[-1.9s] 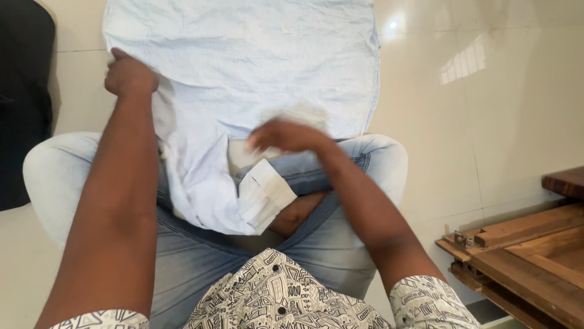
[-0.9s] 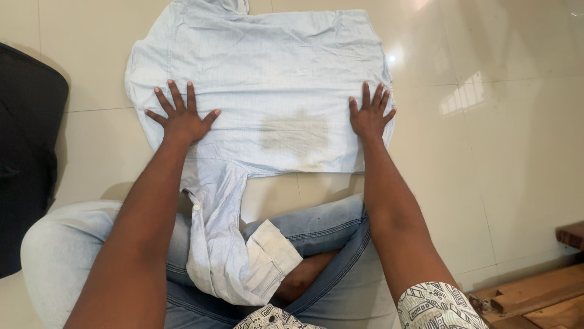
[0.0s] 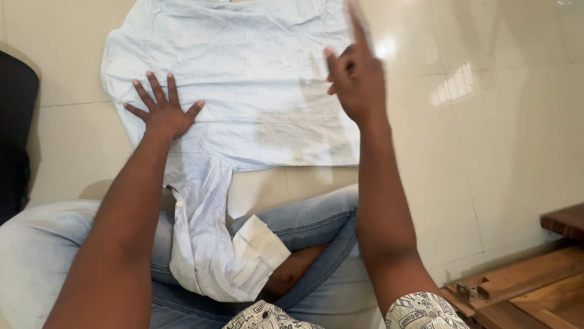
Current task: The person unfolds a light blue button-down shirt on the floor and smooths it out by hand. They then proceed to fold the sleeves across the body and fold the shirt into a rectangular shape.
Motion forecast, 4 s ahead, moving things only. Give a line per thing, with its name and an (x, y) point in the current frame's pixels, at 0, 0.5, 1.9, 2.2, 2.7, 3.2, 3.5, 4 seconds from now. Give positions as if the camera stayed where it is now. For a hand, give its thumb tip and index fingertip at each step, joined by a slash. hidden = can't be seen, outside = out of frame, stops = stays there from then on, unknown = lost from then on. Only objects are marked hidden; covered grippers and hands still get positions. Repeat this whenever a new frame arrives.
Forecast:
light blue button-down shirt: (233, 90) (233, 90) (255, 116) (261, 107) (260, 114) (252, 99) (247, 96) (251, 86)
left hand: (203, 103)/(168, 75) (191, 102)/(154, 74) (184, 143)/(184, 143) (160, 155)/(169, 144) (166, 159)/(177, 155) (148, 147)/(154, 141) (134, 120)/(145, 113) (162, 122)/(158, 110)
right hand: (327, 59)/(357, 18) (330, 126)/(352, 89) (352, 142)/(350, 143) (360, 146)/(353, 141) (368, 158)/(364, 152) (372, 148)/(373, 143) (378, 117)/(377, 114) (324, 141)/(307, 126)

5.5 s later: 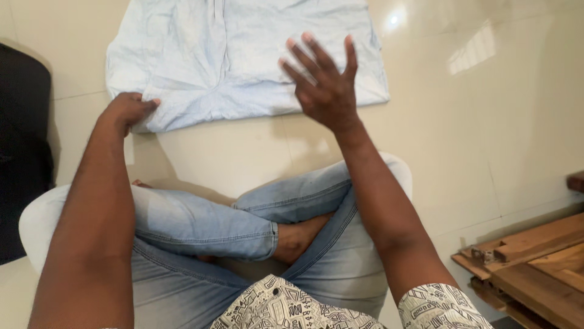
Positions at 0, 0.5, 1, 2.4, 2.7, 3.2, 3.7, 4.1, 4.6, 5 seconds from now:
light blue button-down shirt: (246, 55) (230, 67) (229, 63) (233, 65) (234, 62) (232, 57) (239, 55) (241, 57) (247, 63) (258, 75)
left hand: (157, 104)/(148, 108) (150, 105)/(134, 111) (142, 98)/(138, 104) (130, 91)/(120, 86) (192, 101)/(158, 82) (205, 110)/(162, 87) (211, 120)/(164, 89) (212, 124)/(165, 90) (207, 153)/(177, 105) (158, 110)/(147, 105)
right hand: (306, 72)/(287, 59) (384, 71)/(385, 66) (364, 73)/(374, 69) (369, 68)/(376, 61) (267, 90)/(259, 73) (345, 82)/(353, 57) (299, 86)/(308, 53) (316, 82)/(325, 55) (336, 94)/(348, 72) (314, 103)/(323, 102)

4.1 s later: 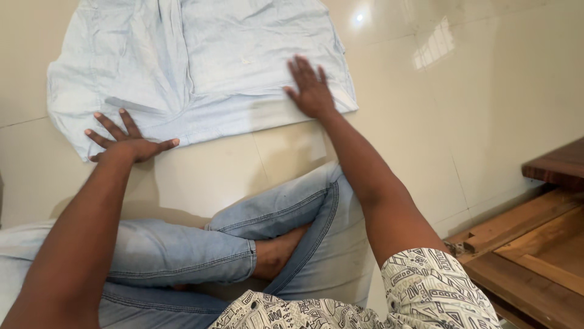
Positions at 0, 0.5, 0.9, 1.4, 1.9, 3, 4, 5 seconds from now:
light blue button-down shirt: (201, 69) (209, 74) (222, 85) (215, 91) (212, 93) hidden (219, 97) (206, 90)
left hand: (178, 142)/(120, 109) (176, 172)/(136, 124) (114, 132)/(102, 127) (149, 161)/(129, 155) (130, 112)/(111, 111) unknown
right hand: (284, 88)/(290, 60) (306, 98)/(316, 75) (284, 109)/(293, 107) (271, 131)/(282, 123) (257, 120)/(270, 117) (276, 50)/(260, 53) (300, 76)/(303, 74) (341, 99)/(327, 96)

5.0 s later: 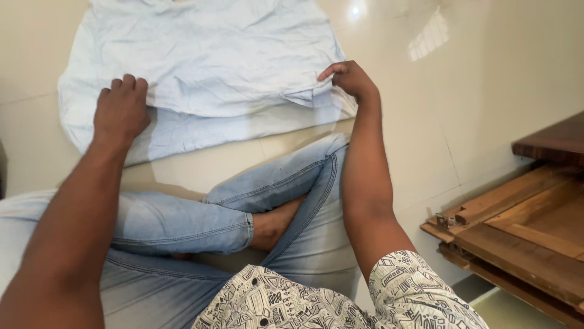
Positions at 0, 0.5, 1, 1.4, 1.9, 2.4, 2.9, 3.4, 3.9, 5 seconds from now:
light blue button-down shirt: (205, 71) (214, 80) (213, 71) (210, 66) (203, 72) (197, 70) (197, 65) (203, 67) stops
left hand: (139, 105)/(141, 94) (155, 115)/(160, 108) (162, 117)/(164, 108) (161, 120)/(164, 117) (166, 114)/(159, 106) (188, 88)/(149, 75) (165, 86)/(120, 77) (155, 92)/(108, 86) unknown
right hand: (336, 86)/(324, 82) (332, 80)/(330, 71) (327, 89)/(328, 87) (340, 101)/(337, 91) (322, 100)/(333, 91) (299, 115)/(312, 96) (300, 106)/(313, 90) (293, 95)/(311, 90) (284, 105)/(302, 92) (284, 104)/(303, 92)

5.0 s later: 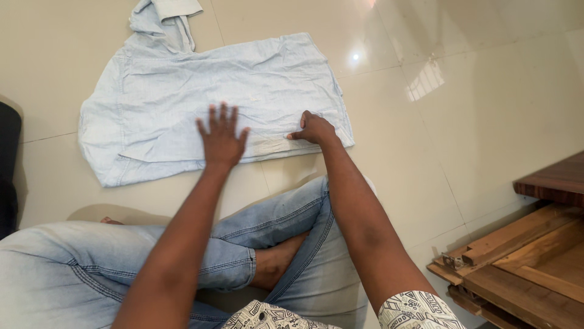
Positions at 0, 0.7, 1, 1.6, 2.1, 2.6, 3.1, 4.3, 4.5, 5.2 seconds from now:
light blue button-down shirt: (217, 106) (216, 107) (215, 107) (221, 115) (220, 108) (218, 111) (212, 125) (216, 121) (220, 119) (211, 110)
left hand: (242, 126)/(226, 105) (160, 135)/(123, 121) (161, 135)/(125, 122) (229, 140)/(214, 119) (225, 136)/(211, 113) (228, 137)/(213, 113) (237, 147)/(222, 125) (161, 134)/(119, 126) (191, 118)/(160, 100) (179, 81)/(147, 55)
right hand: (288, 139)/(306, 127) (287, 138)/(303, 127) (285, 135)/(300, 123) (282, 148)/(294, 131) (290, 123)/(300, 121) (307, 129)/(317, 118) (278, 156)/(284, 140) (279, 135)/(289, 133) (265, 113)/(270, 98) (306, 49)/(322, 34)

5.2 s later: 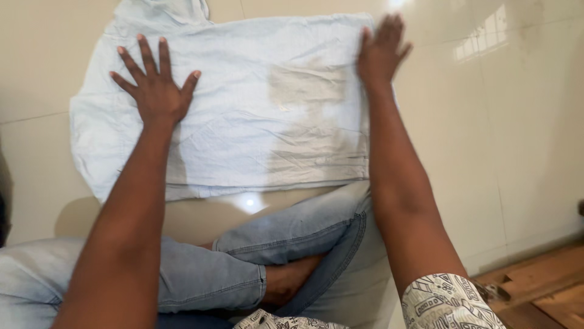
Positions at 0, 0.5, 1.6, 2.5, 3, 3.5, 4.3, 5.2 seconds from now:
light blue button-down shirt: (235, 108) (242, 110) (243, 134) (243, 134) (219, 117) (215, 115) (244, 151) (243, 150)
left hand: (200, 75)/(162, 40) (206, 77)/(169, 44) (242, 149)/(218, 126) (214, 143)/(188, 124) (105, 48)/(72, 35) (94, 51)/(70, 44) (100, 109)/(109, 121) (124, 120)/(120, 117)
right hand: (355, 33)/(377, 13) (351, 48)/(368, 24) (304, 174)/(306, 176) (399, 86)/(371, 78) (339, 33)/(337, 28) (338, 50)/(331, 45) (362, 130)/(359, 121) (369, 135)/(366, 128)

